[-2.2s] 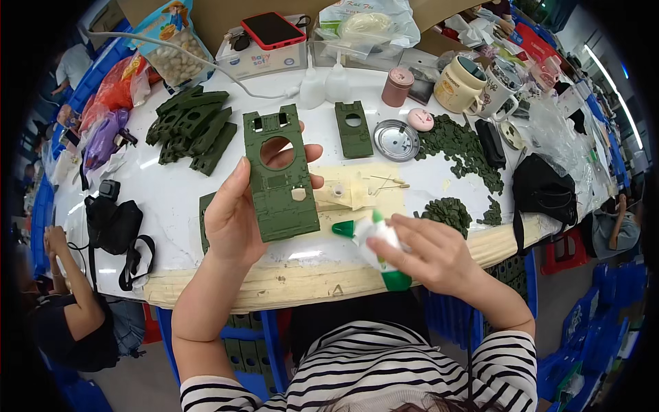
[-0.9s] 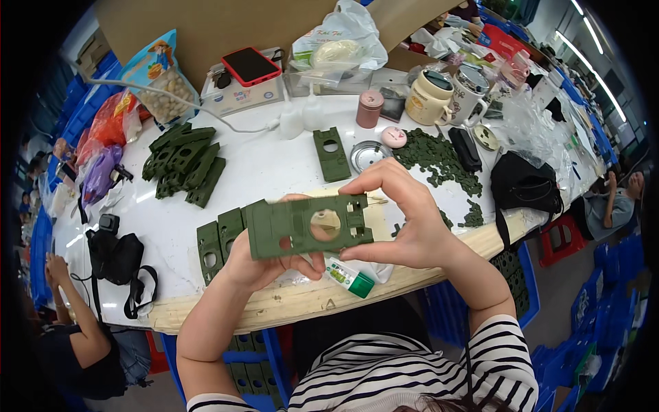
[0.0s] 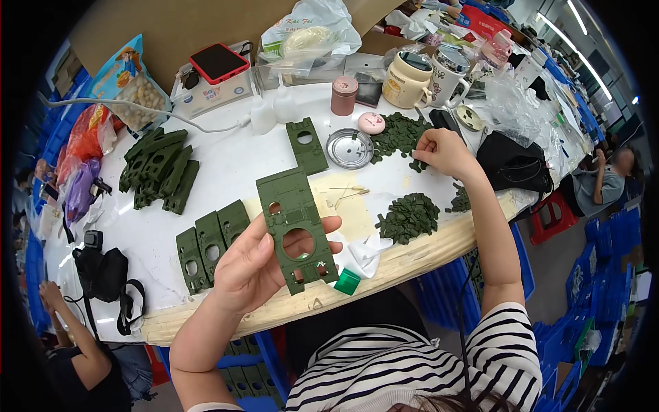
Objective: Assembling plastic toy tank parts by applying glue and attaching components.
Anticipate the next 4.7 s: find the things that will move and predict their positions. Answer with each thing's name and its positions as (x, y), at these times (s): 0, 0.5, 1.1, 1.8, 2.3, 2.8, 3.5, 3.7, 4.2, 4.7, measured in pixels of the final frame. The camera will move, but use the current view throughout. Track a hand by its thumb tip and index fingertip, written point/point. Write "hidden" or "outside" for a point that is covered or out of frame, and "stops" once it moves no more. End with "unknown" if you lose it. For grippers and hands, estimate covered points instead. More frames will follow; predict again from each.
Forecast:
green toy tank hull: (295, 231) (292, 219) (302, 228) (314, 239) (314, 239) (317, 243) (320, 245) stops
small green hatch piece: hidden (347, 152) (331, 187) (339, 186) (334, 202) (323, 223) hidden hidden hidden hidden
right hand: (417, 156)/(423, 154) (358, 157)/(341, 143) (341, 194)/(325, 178) (346, 192)/(335, 177) (338, 208)/(337, 199) (336, 225)/(338, 215) (333, 226)/(335, 219) (333, 226)/(335, 219) (333, 227)/(337, 219) (332, 227)/(340, 219)

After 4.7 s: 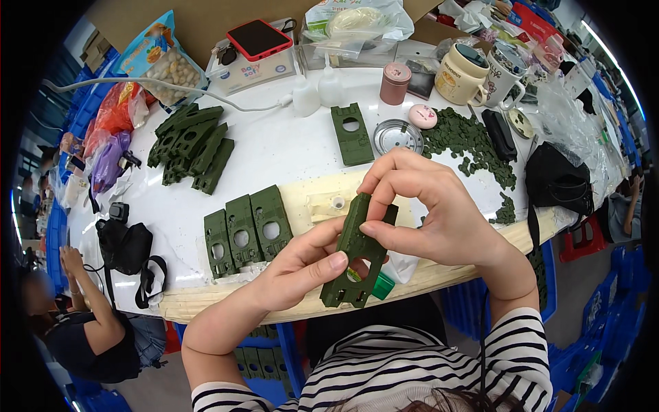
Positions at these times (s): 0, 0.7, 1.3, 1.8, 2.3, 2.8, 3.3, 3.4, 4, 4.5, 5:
green toy tank hull: (360, 250) (335, 228) (327, 220) (314, 199) (319, 206) (326, 201) (318, 200) (329, 206) (365, 243) stops
small green hatch piece: hidden (325, 203) (316, 193) (299, 186) (316, 177) hidden hidden hidden hidden hidden hidden
small green plastic piece: hidden hidden (410, 197) (379, 202) (384, 183) (386, 188) (387, 193) (385, 198) (365, 238) (348, 243) hidden
left hand: (345, 255)/(369, 227) (307, 224)/(344, 196) (300, 211)/(331, 185) (282, 196)/(317, 168) (268, 191)/(304, 170) (219, 188)/(315, 162) (299, 222)/(302, 158) (304, 217)/(315, 159) (357, 259)/(345, 184) (366, 265)/(350, 190) (366, 262)/(348, 189)
right hand: (374, 230)/(385, 223) (430, 224)/(433, 213) (416, 201)/(414, 195) (387, 207)/(373, 196) (390, 188)/(384, 180) (390, 195)/(384, 192) (394, 191)/(390, 183) (404, 176)/(399, 164) (374, 238)/(378, 229) (363, 242)/(369, 236) (362, 242)/(371, 234)

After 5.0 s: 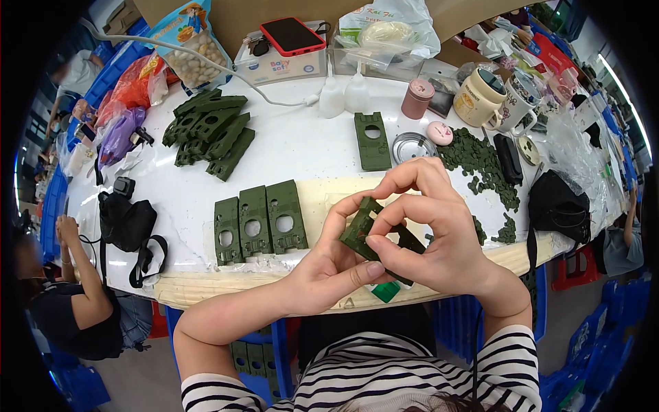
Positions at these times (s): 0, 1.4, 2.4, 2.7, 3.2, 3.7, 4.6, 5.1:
green toy tank hull: (383, 242) (383, 255) (374, 251) (358, 243) (340, 223) (338, 231) (313, 183) (330, 198)
small green plastic piece: hidden (352, 235) (352, 209) (349, 195) (352, 176) (369, 195) (354, 166) (376, 187)
small green plastic piece: hidden hidden hidden hidden (406, 184) (399, 216) (396, 195) (396, 207)
left hand: (379, 262)/(368, 191) (374, 267)/(372, 195) (351, 237)/(378, 204) (326, 220)/(376, 202) (298, 183)/(332, 165) (287, 175)/(346, 176) (320, 201)/(313, 145) (345, 221)/(333, 161)
right hand: (380, 241)/(390, 234) (429, 185)/(445, 179) (511, 189)/(512, 187) (434, 185)/(434, 179) (408, 193)/(396, 183) (394, 227)/(396, 204) (403, 199)/(392, 187) (405, 211)/(405, 201)

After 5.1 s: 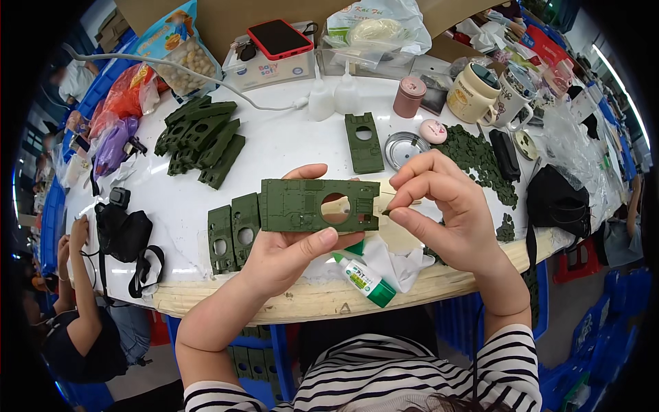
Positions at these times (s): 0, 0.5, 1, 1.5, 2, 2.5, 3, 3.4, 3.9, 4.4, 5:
green toy tank hull: (319, 205) (329, 214) (331, 217) (333, 217) (332, 218) (333, 221) (335, 226) (254, 200) (182, 244) (186, 239) (186, 239)
small green plastic piece: (387, 212) (374, 233) (373, 236) (373, 236) (372, 237) (372, 239) (379, 254) hidden hidden hidden hidden
left hand: (335, 228)/(322, 166) (343, 240)/(335, 177) unknown
right hand: (397, 216)/(397, 205) (387, 236)/(392, 229) (387, 240)/(393, 234) (389, 240)/(394, 233) (388, 239)/(394, 229) (387, 236)/(398, 225) (399, 222)/(414, 214) (417, 186)/(427, 185) (414, 184)/(423, 182) (406, 191)/(419, 190) (410, 185)/(423, 184)

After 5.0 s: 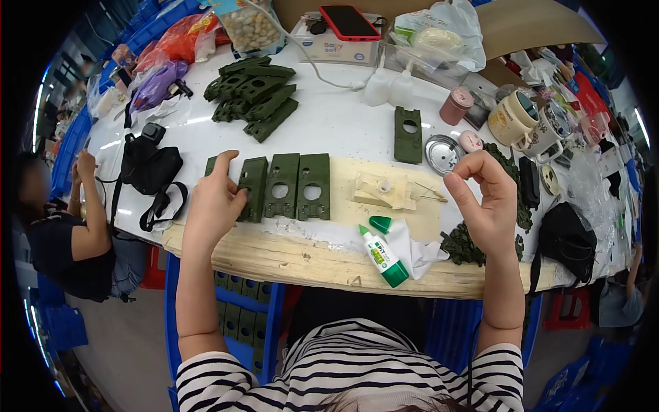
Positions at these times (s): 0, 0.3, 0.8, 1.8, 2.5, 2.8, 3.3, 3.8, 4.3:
green toy tank hull: (252, 188) (340, 207) (431, 144) (373, 174) (380, 183) (382, 186) (382, 189) (382, 194) (381, 198)
small green hatch piece: hidden hidden hidden hidden (472, 170) (444, 189) (435, 187) stops
left hand: (243, 191)/(235, 155) (313, 203)/(313, 179) (381, 209)/(374, 90) (395, 209)/(387, 149) (400, 217)/(400, 159) (399, 219)/(393, 161) (400, 223)/(395, 165) (401, 227)/(397, 168) (401, 230)/(400, 172)
right hand: (448, 177)/(459, 180) (431, 199)/(427, 173) (479, 159)/(469, 149) (493, 191)/(497, 186) (483, 170)/(480, 159) (450, 195)/(441, 177) (445, 186)/(435, 180) (443, 190)/(437, 181) (445, 192)/(438, 181)

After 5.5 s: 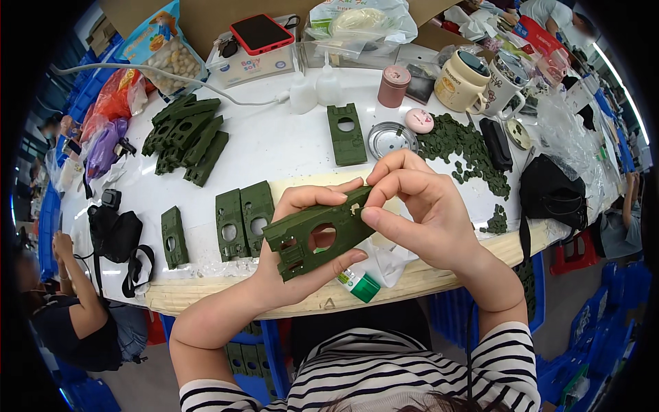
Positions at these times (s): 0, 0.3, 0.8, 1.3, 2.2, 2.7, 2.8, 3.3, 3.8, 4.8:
green toy tank hull: (322, 232) (323, 232) (324, 233) (324, 235) (305, 204) (315, 197) (315, 196) (317, 198) (317, 208) (319, 210)
small green hatch piece: (361, 211) (359, 211) (358, 209) (357, 210) (335, 190) (345, 198) (345, 199) (347, 206) hidden hidden
small green plastic piece: hidden hidden hidden hidden hidden hidden hidden (394, 191) (361, 212) (358, 213)
left hand: (357, 256)/(340, 198) (357, 257)/(343, 200) (358, 256)/(344, 201) (360, 255)/(341, 202) (337, 232)/(321, 168) (334, 230)/(324, 159) (332, 229)/(326, 159) (332, 232)/(330, 163) (342, 241)/(329, 169) (344, 246)/(335, 174)
right hand: (369, 219)/(372, 211) (368, 218)/(371, 212) (369, 218)/(372, 212) (366, 217)/(374, 209) (417, 231)/(424, 222) (415, 232)/(419, 229) (415, 231)/(418, 226) (403, 189)/(394, 177) (366, 217)/(372, 204) (368, 219)/(374, 208)

